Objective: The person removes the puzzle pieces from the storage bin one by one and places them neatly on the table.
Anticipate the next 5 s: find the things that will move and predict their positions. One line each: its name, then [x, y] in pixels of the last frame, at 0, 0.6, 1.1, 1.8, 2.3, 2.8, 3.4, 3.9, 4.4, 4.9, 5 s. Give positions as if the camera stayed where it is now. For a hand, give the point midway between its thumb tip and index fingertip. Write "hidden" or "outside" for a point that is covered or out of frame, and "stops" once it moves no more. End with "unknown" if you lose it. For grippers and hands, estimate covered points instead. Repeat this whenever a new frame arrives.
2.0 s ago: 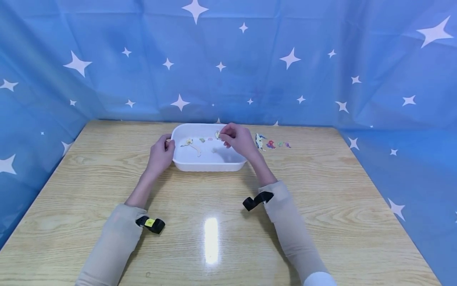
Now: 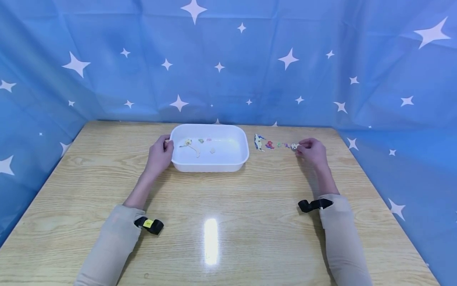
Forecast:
right hand: [304, 145] [306, 145] [307, 144] [293, 133] [265, 135] [243, 136] [225, 140] [217, 145] [217, 152] stops

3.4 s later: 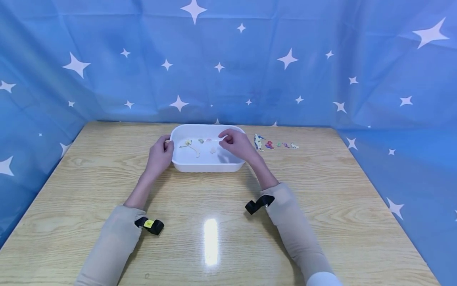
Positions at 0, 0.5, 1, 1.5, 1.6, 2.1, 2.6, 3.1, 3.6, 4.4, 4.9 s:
tiny purple puzzle piece: [213, 150] [213, 150] [212, 153] [210, 154] [209, 153] [210, 148] [213, 140] [228, 141] [250, 143] [262, 154] [259, 159]
right hand: [225, 140] [217, 145] [217, 152] [216, 154] [215, 153] [215, 148] [219, 139] [234, 140] [256, 140] [269, 155] [267, 157]

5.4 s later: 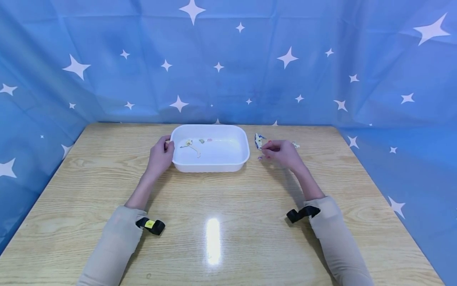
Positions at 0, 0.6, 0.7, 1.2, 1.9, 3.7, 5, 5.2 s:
long curved purple puzzle piece: [196, 149] [196, 149] [196, 149] [196, 149] [196, 149] [194, 150] [214, 141] [222, 141]
right hand: [268, 150] [257, 141] [253, 140] [233, 139] [211, 142] [201, 148] [226, 144] [234, 144]

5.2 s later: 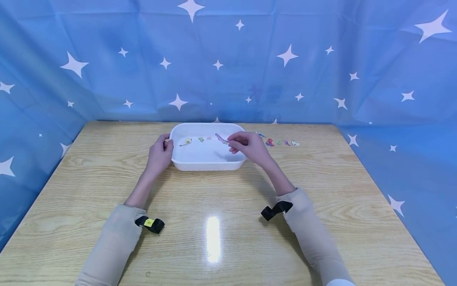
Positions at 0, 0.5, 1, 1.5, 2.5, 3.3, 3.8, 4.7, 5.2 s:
long curved purple puzzle piece: [221, 139] [247, 137] [267, 146] [269, 155] [269, 159] stops
right hand: [234, 142] [260, 140] [278, 150] [280, 159] [281, 156] [258, 137] [237, 133] [216, 134] [215, 141]

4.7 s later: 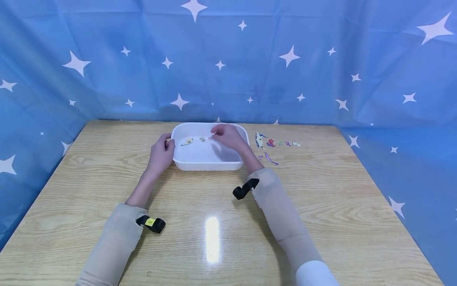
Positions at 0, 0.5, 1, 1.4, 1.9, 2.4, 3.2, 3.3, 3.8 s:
tiny pink puzzle piece: [210, 137] [210, 140] [209, 144] [207, 146] [207, 147] [206, 144] [217, 136] [222, 136] [246, 135]
right hand: [217, 134] [216, 141] [216, 144] [214, 144] [213, 146] [212, 143] [225, 137] [229, 137] [253, 136]

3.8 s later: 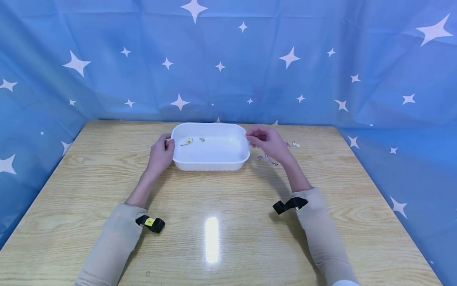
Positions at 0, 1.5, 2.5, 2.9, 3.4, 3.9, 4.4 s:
tiny pink puzzle piece: [246, 136] [283, 159] hidden hidden hidden hidden hidden
right hand: [253, 137] [288, 157] [270, 143] [250, 138] [226, 137] [213, 136] [207, 140]

